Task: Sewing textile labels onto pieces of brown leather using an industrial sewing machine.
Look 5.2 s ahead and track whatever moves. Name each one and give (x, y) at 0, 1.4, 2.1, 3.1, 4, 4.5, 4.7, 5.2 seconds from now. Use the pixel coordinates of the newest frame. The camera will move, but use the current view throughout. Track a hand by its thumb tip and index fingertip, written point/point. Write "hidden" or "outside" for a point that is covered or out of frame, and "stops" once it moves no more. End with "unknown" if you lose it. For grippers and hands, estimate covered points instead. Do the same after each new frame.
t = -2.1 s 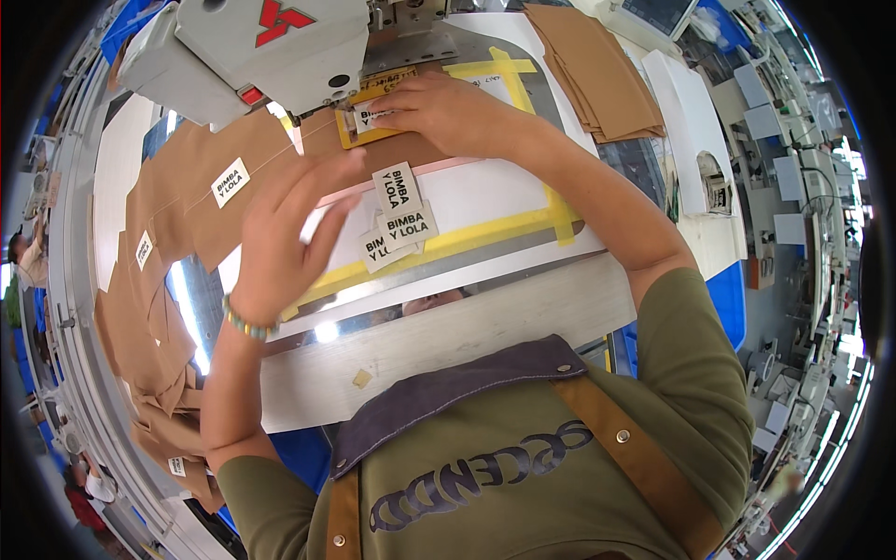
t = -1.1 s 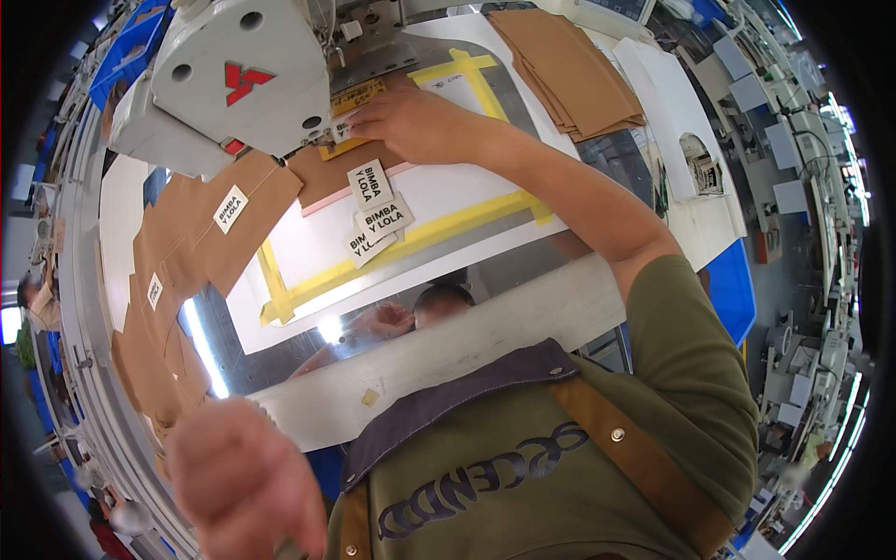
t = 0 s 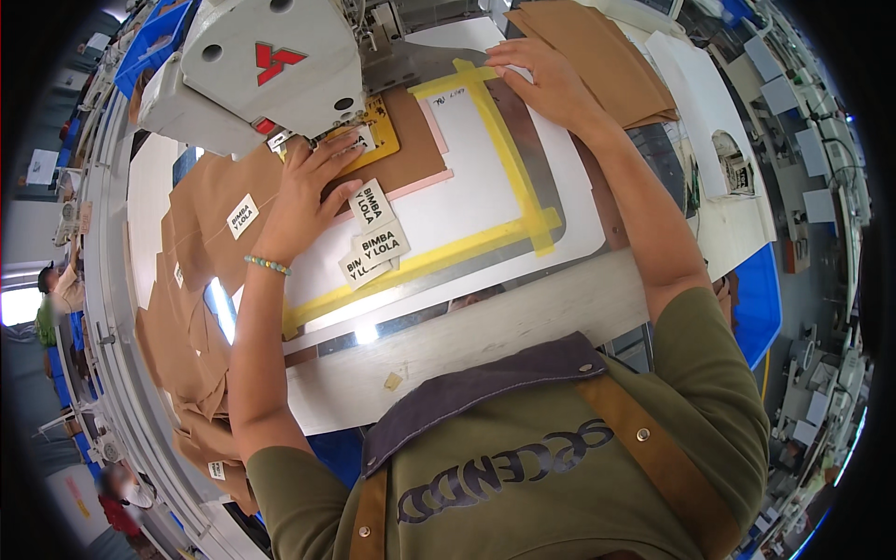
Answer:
brown leather piece: (406, 154) (401, 138) (399, 151) (232, 215) (253, 181) stops
brown leather piece: (605, 63) (605, 63) (575, 56) (567, 53) (452, 96) (406, 149) (400, 156) (394, 158)
brown leather piece with label: (242, 216) (242, 216) (246, 209) (173, 271) (193, 243) stops
white BIMBA Y LOLA label: (356, 140) (354, 136) (354, 136) (225, 218) (239, 188) stops
left hand: (353, 184)/(357, 150) (331, 179)/(322, 152) (318, 199)/(308, 165) (208, 256)/(200, 247) (352, 250)/(355, 221) (355, 237)/(348, 188) (349, 242)/(337, 196) (341, 245)/(332, 196)
right hand: (502, 71)/(491, 62) (502, 83)/(493, 75) (606, 111)/(613, 98) (606, 105)/(602, 95) (379, 183)/(364, 176) (470, 165)/(453, 133) (476, 196)/(453, 152) (469, 196)/(449, 142)

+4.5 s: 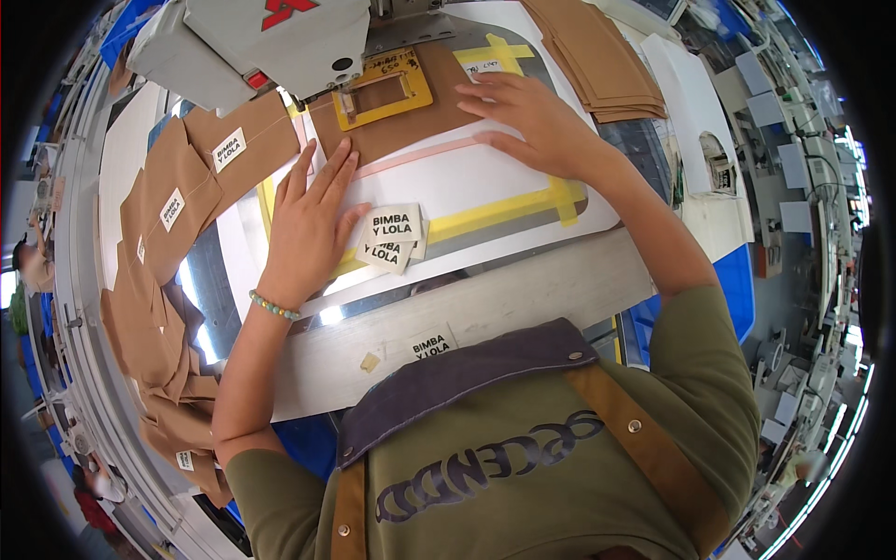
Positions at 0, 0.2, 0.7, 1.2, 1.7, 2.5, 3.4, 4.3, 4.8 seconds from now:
brown leather piece: (406, 123) (400, 130) (397, 130) (396, 131) (397, 131) (392, 132) (391, 141) stops
white BIMBA Y LOLA label: (431, 344) (431, 344) (431, 344) (431, 344) (431, 344) (431, 344) (431, 344) (389, 193) (376, 110)
left hand: (354, 205)/(352, 153) (348, 210)/(339, 160) (338, 212)/(333, 160) (332, 209)/(321, 155) (332, 212)/(329, 163) (336, 216)/(331, 167) (336, 244)/(342, 197) (380, 181)/(387, 162) (346, 151)/(347, 125)
right hand: (481, 139)/(465, 108) (484, 171)/(463, 126) (479, 169)/(463, 114) (482, 172)/(463, 114) (487, 169)/(470, 113) (486, 174)/(463, 130) (474, 280)/(450, 261) (418, 194)/(401, 185) (409, 123)/(408, 119)

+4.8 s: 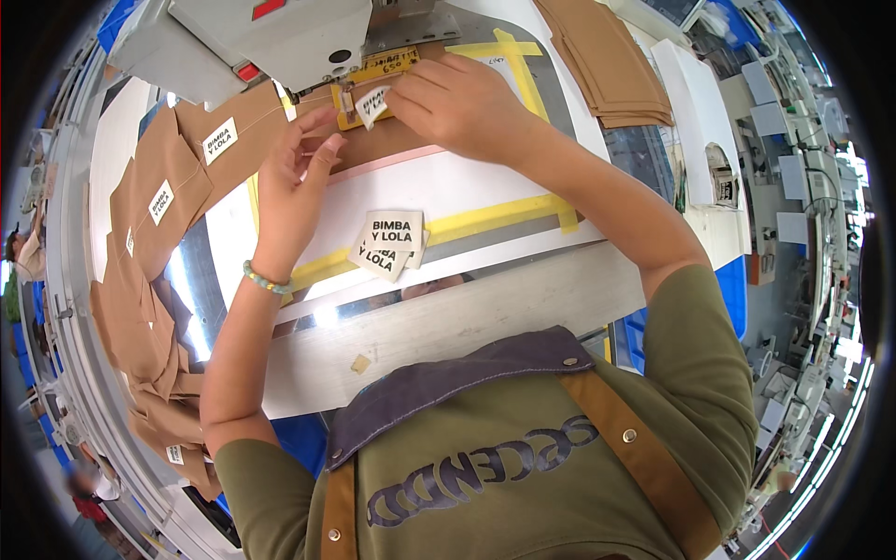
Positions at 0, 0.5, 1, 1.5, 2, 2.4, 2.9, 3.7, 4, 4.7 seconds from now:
brown leather piece: (385, 140) (398, 129) (396, 134) (380, 139) (374, 138) (366, 119) (404, 105) (384, 129) (386, 131) (378, 110)
white BIMBA Y LOLA label: (374, 105) (377, 93) (380, 94) (373, 97) (369, 96) (365, 77) (376, 76) (348, 101) (349, 103) (337, 88)
left hand: (341, 146)/(343, 119) (371, 160)/(367, 107) (367, 152)/(369, 108) (321, 144)/(322, 111) (320, 142)/(321, 113) (314, 140)/(311, 113) (322, 139)/(325, 104) (335, 141)/(342, 113) (337, 142)/(346, 112) (328, 125)/(338, 96)
right hand: (409, 119)/(407, 115) (415, 119)/(408, 95) (407, 126)/(404, 103) (404, 118)/(379, 104) (398, 121)/(373, 105) (387, 110)/(366, 91) (483, 56)/(474, 32) (519, 32)/(515, 23) stops

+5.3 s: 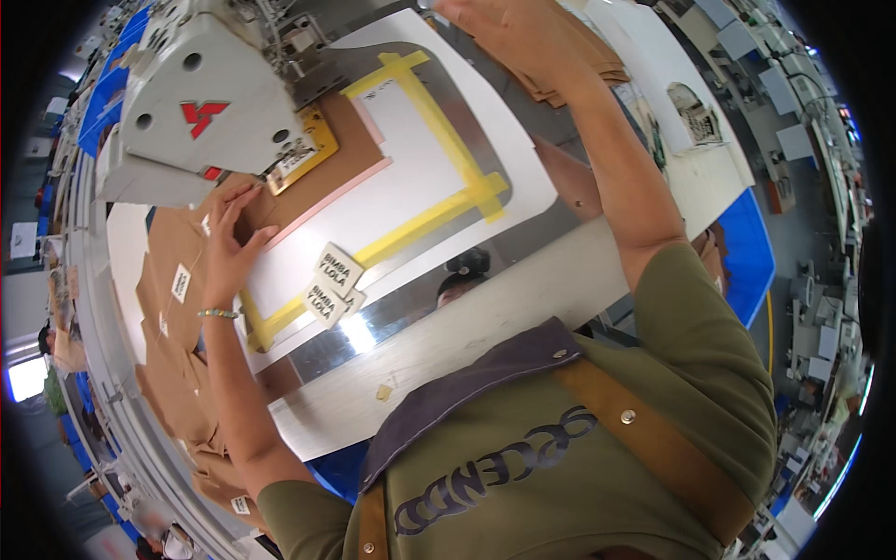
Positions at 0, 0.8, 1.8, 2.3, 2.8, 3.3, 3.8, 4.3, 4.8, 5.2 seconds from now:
brown leather piece: (206, 224) (228, 215) (180, 252) stops
brown leather piece: (333, 168) (351, 171) (230, 228) stops
brown leather piece: (581, 49) (529, 33) (378, 107) (356, 175) (356, 177) stops
white BIMBA Y LOLA label: (223, 220) (233, 225) (178, 256) stops
white BIMBA Y LOLA label: (337, 267) (337, 267) (337, 267) (337, 267) (337, 267) (337, 267) (337, 267) (337, 267) (337, 267) (378, 235)
left hand: (273, 228)/(259, 189) (272, 231)/(279, 217) (317, 263)/(304, 213) (318, 253)/(303, 205) (327, 263)/(310, 219) (315, 261)/(297, 218) (322, 263)/(305, 218) (321, 265)/(306, 228) (319, 278)/(309, 233) (382, 311)/(351, 251)
right hand: (465, 25)/(458, 23) (555, 65)/(552, 52) (345, 211)/(334, 194) (441, 188)/(410, 144) (446, 185)/(412, 142) (451, 184)/(419, 137) (451, 196)/(421, 157) (454, 195)/(424, 156) (440, 236)/(406, 208) (408, 241)/(399, 238)

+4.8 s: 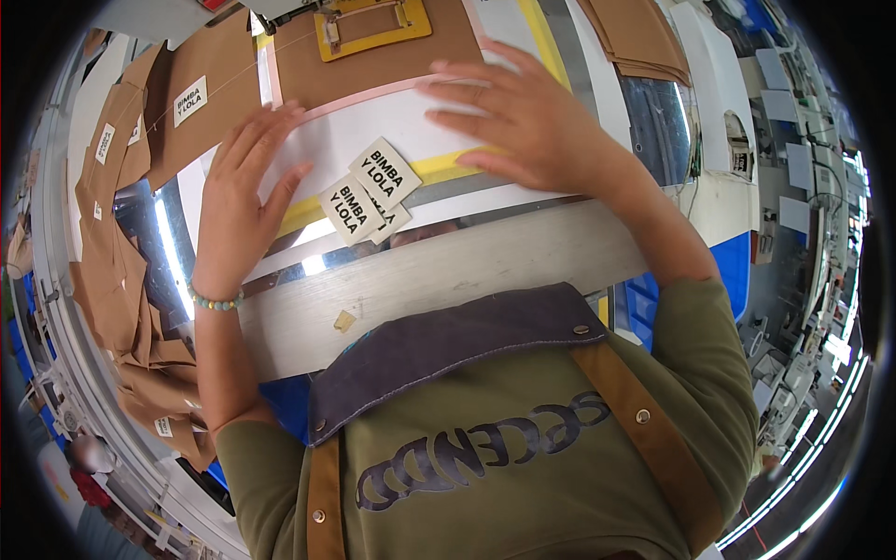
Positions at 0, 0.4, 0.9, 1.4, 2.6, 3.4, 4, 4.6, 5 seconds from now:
brown leather piece: (378, 70) (378, 70) (378, 70) (378, 70) (395, 62) (373, 69) (340, 77) (341, 52) (386, 37)
white BIMBA Y LOLA label: (385, 172) (384, 133) (394, 113) (363, 17) (371, 22) (362, 24) (361, 28) (357, 6) (365, 4)
left hand: (297, 171)/(301, 113) (366, 226)/(350, 144) (369, 130)/(364, 120) (322, 94)/(318, 51) (373, 92)/(369, 35) (332, 93)/(338, 54) outside (432, 198)/(479, 202) (263, 105)/(283, 69)
right hand: (461, 155)/(433, 111) (427, 148)/(418, 141) (422, 103)/(406, 78) (401, 24)/(394, 18) (422, 64)/(402, 30) (378, 63)/(364, 42) (385, 57)/(368, 36) (379, 38)/(362, 15) outside

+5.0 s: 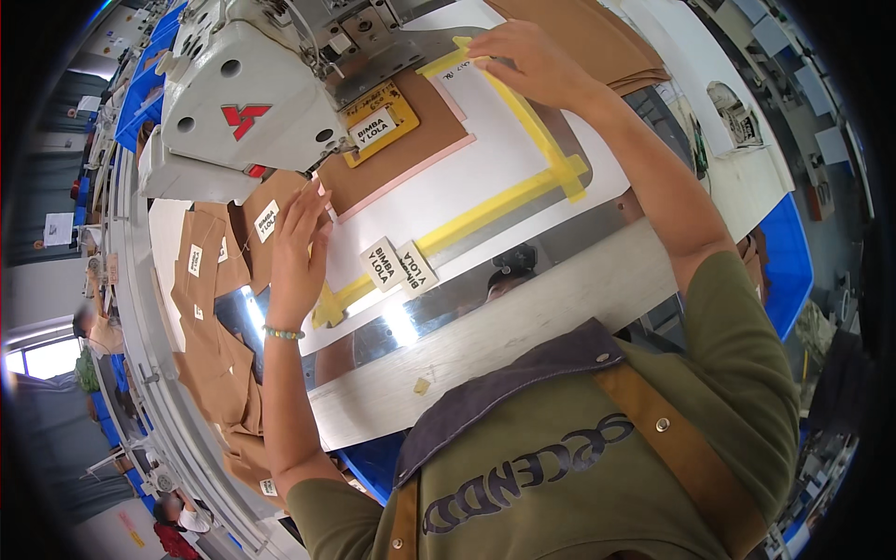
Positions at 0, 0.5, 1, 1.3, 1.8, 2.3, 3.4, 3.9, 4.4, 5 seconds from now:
brown leather piece: (272, 221) (272, 221) (272, 221) (272, 221) (272, 221) (272, 221) (210, 253) (244, 319) (238, 318) hidden
brown leather piece: (399, 151) (396, 178) (398, 180) (395, 180) (384, 159) (383, 163) (282, 230) (289, 212) stops
white BIMBA Y LOLA label: (266, 220) (266, 220) (266, 220) (266, 220) (266, 220) (266, 220) (212, 300) (245, 312) (238, 322) hidden
white BIMBA Y LOLA label: (372, 129) (356, 160) (356, 162) (353, 160) (340, 151) (339, 156) (270, 237) hidden hidden hidden
left hand: (324, 227)/(330, 197) (345, 202)/(348, 169) (347, 198)/(356, 170) (351, 196)/(360, 169) (335, 183)/(337, 161) (320, 219)/(304, 185) (256, 282)/(255, 276) (310, 229)/(287, 210) (299, 246)/(283, 225) (297, 254)/(280, 230)
right hand: (479, 71)/(466, 56) (490, 53)/(488, 50) (490, 52)/(484, 47) (489, 52)/(484, 46) (487, 57)/(481, 52) (452, 111)/(438, 97) (485, 134)/(476, 129) (545, 57)/(537, 31) (540, 69)/(532, 33) (547, 75)/(550, 48)

